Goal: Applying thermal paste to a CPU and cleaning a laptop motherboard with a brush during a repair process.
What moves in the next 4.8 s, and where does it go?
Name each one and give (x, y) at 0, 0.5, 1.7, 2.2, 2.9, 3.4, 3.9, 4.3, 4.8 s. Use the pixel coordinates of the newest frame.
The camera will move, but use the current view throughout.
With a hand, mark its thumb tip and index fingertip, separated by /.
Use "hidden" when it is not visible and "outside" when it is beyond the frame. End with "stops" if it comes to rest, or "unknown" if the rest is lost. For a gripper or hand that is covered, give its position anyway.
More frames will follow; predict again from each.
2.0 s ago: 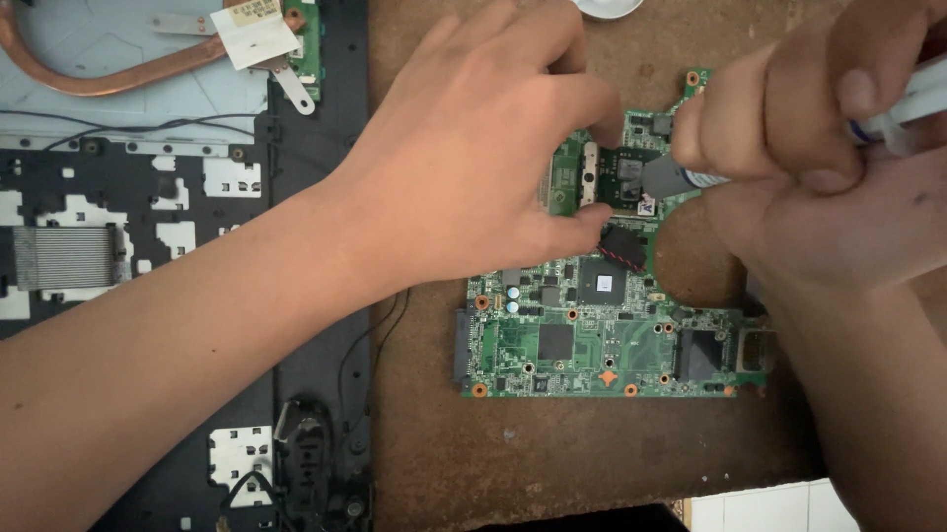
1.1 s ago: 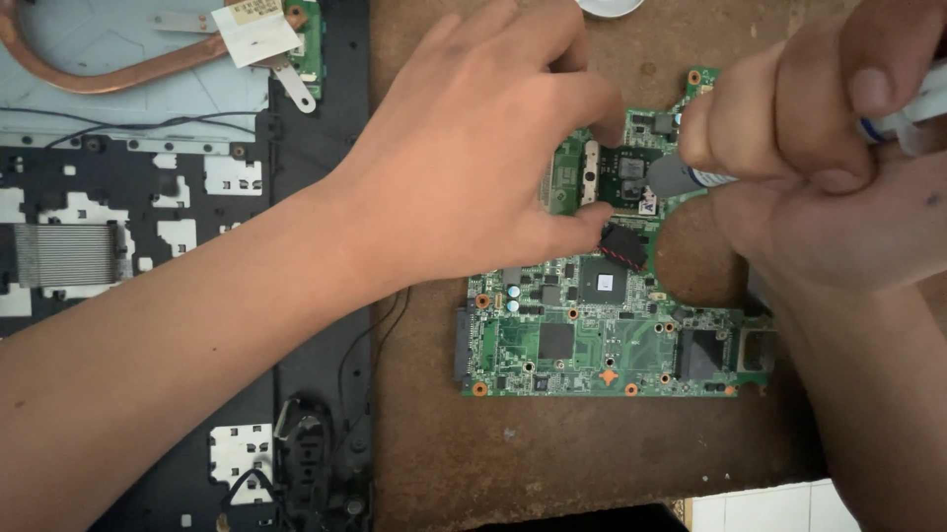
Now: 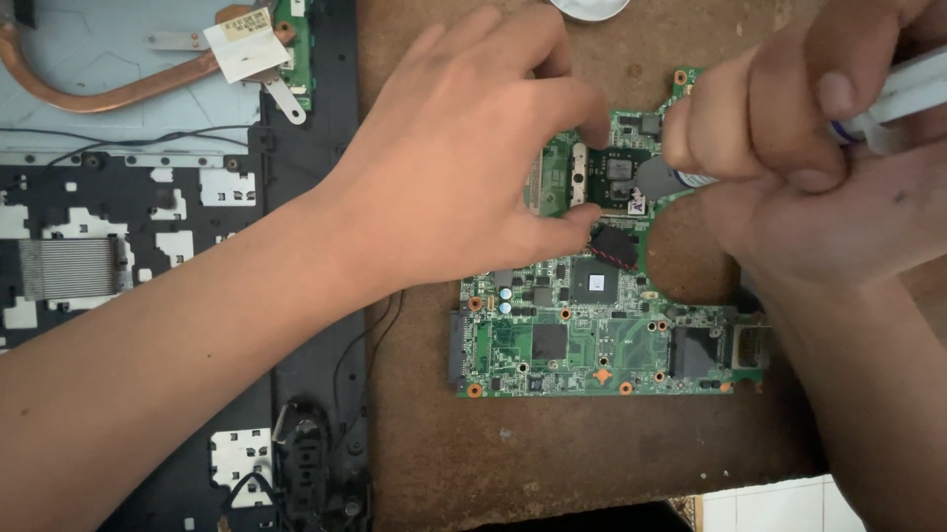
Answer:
right hand: (897, 105)/(839, 106) outside/(859, 107) (926, 91)/(842, 106) (911, 95)/(854, 106) (891, 100)/(869, 117) (870, 125)/(854, 129) (901, 111)/(835, 120) (886, 117)/(855, 120) (885, 124)/(835, 124)

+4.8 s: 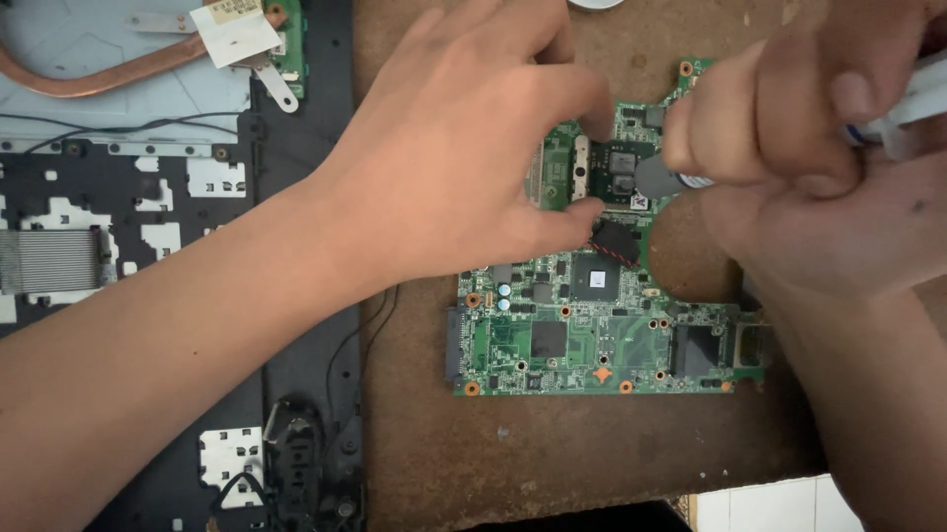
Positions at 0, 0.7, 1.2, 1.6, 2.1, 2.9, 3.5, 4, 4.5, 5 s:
right hand: (907, 111)/(852, 113) (897, 106)/(841, 115) (935, 133)/(867, 110) (881, 107)/(842, 114) (900, 116)/(844, 114) (893, 105)/(835, 115) (916, 117)/(843, 118) (897, 108)/(855, 117) (921, 152)/(848, 118) (919, 102)/(844, 113)

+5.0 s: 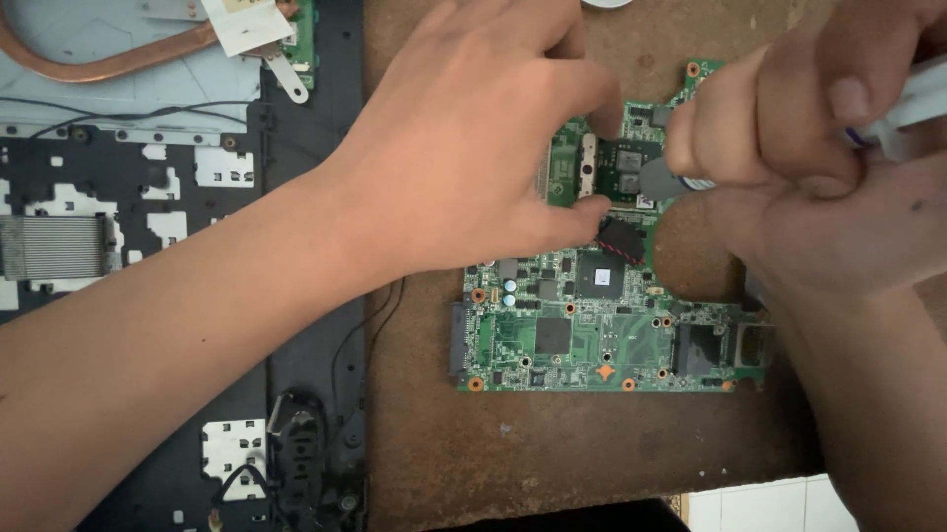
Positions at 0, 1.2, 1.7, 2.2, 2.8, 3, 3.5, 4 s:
thermal paste syringe: (780, 155) (787, 153) (798, 151) (805, 145) (809, 149) (796, 153) stops
right hand: (928, 104)/(852, 116) (920, 151)/(866, 116) (908, 112)/(878, 118) (878, 109)/(891, 109) (924, 92)/(896, 114) (929, 120)/(871, 118) (905, 105)/(878, 114) (914, 104)/(877, 116)

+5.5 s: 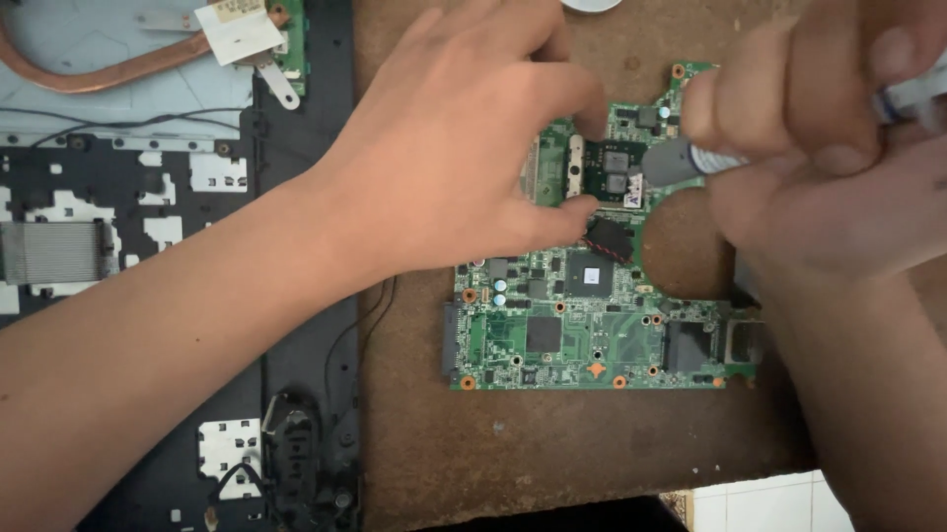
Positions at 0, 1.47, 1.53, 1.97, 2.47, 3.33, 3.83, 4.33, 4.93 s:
thermal paste syringe: (802, 130) (824, 101) (825, 103) (928, 92) outside outside hidden hidden outside
left hand: (590, 208)/(580, 136) (590, 204)/(587, 131) (591, 205)/(588, 133) (591, 202)/(589, 130) (590, 204)/(589, 123) (587, 204)/(584, 121) (581, 192)/(577, 102) (580, 199)/(587, 109) (596, 204)/(600, 111)
right hand: (930, 76)/(886, 82) outside/(855, 44) outside/(861, 46) (889, 152)/outside outside outside unknown

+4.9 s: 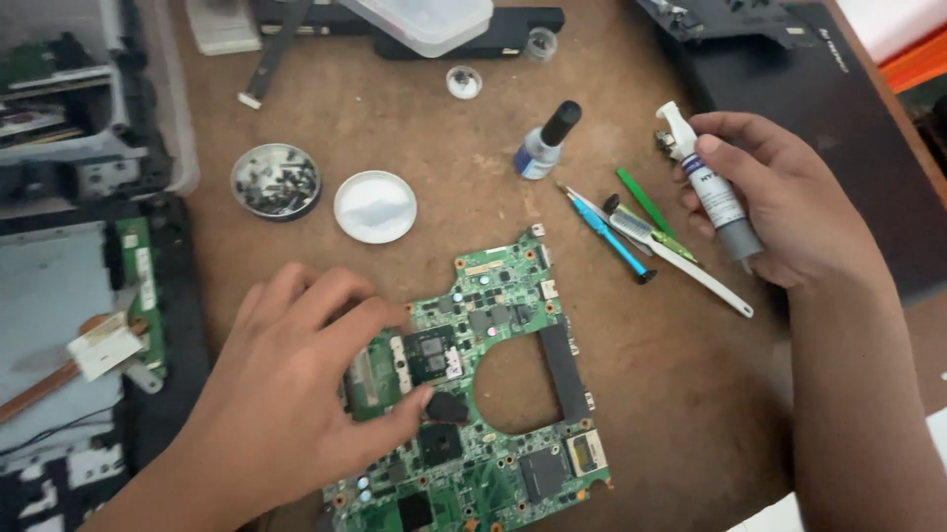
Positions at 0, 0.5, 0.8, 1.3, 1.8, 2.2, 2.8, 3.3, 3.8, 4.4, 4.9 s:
thermal paste syringe: (712, 189) (757, 159) (746, 150) (655, 185) (624, 240) (632, 225) (649, 247) (649, 247) (653, 246) (638, 251) (618, 268)
small blue syringe cap: hidden (326, 270) hidden hidden hidden hidden (511, 322) (519, 319) (513, 321) (505, 324) (512, 335)
left hand: (426, 393)/(408, 327) (322, 290)/(322, 281) (329, 277)/(326, 251) (427, 277)/(422, 272) (484, 318)/(487, 292) (493, 321)/(495, 294) (496, 348)/(495, 312) (508, 343)/(505, 309) (496, 320)/(497, 300) (494, 360)/(500, 286) (501, 380)/(495, 290)
right hand: (701, 142)/(692, 131) (770, 124)/(734, 141) (755, 157)/(740, 135) (706, 157)/(734, 157) (676, 218)/(735, 173) (690, 207)/(740, 172) (714, 227)/(745, 183) (717, 229)/(748, 187) (716, 233)/(766, 187) (694, 235)/(740, 183) (665, 248)/(701, 193)

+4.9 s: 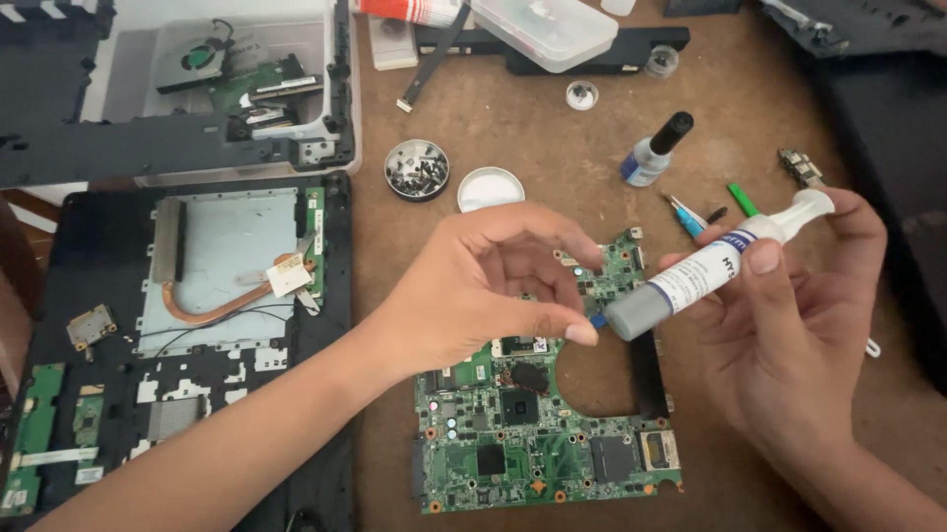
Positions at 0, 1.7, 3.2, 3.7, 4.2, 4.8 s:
thermal paste syringe: (710, 267) (767, 146) (749, 180) stops
small blue syringe cap: (598, 319) (729, 101) (712, 121) stops
white toothbrush: hidden (782, 251) (822, 287) (732, 352) (726, 296) (692, 361)
copper heat pipe heatsink: (198, 318) (198, 318) (158, 308) (248, 272) stops
left hand: (584, 337)/(589, 262) (165, 299)/(216, 262) (177, 310)/(182, 283) (419, 424)/(426, 333) (475, 412)/(462, 306) (470, 412)/(454, 300)
right hand: (762, 251)/(810, 203) (777, 171)/(818, 138) (818, 308)/(816, 268) (772, 342)/(714, 326) (733, 277)/(739, 289) (730, 363)/(667, 327)

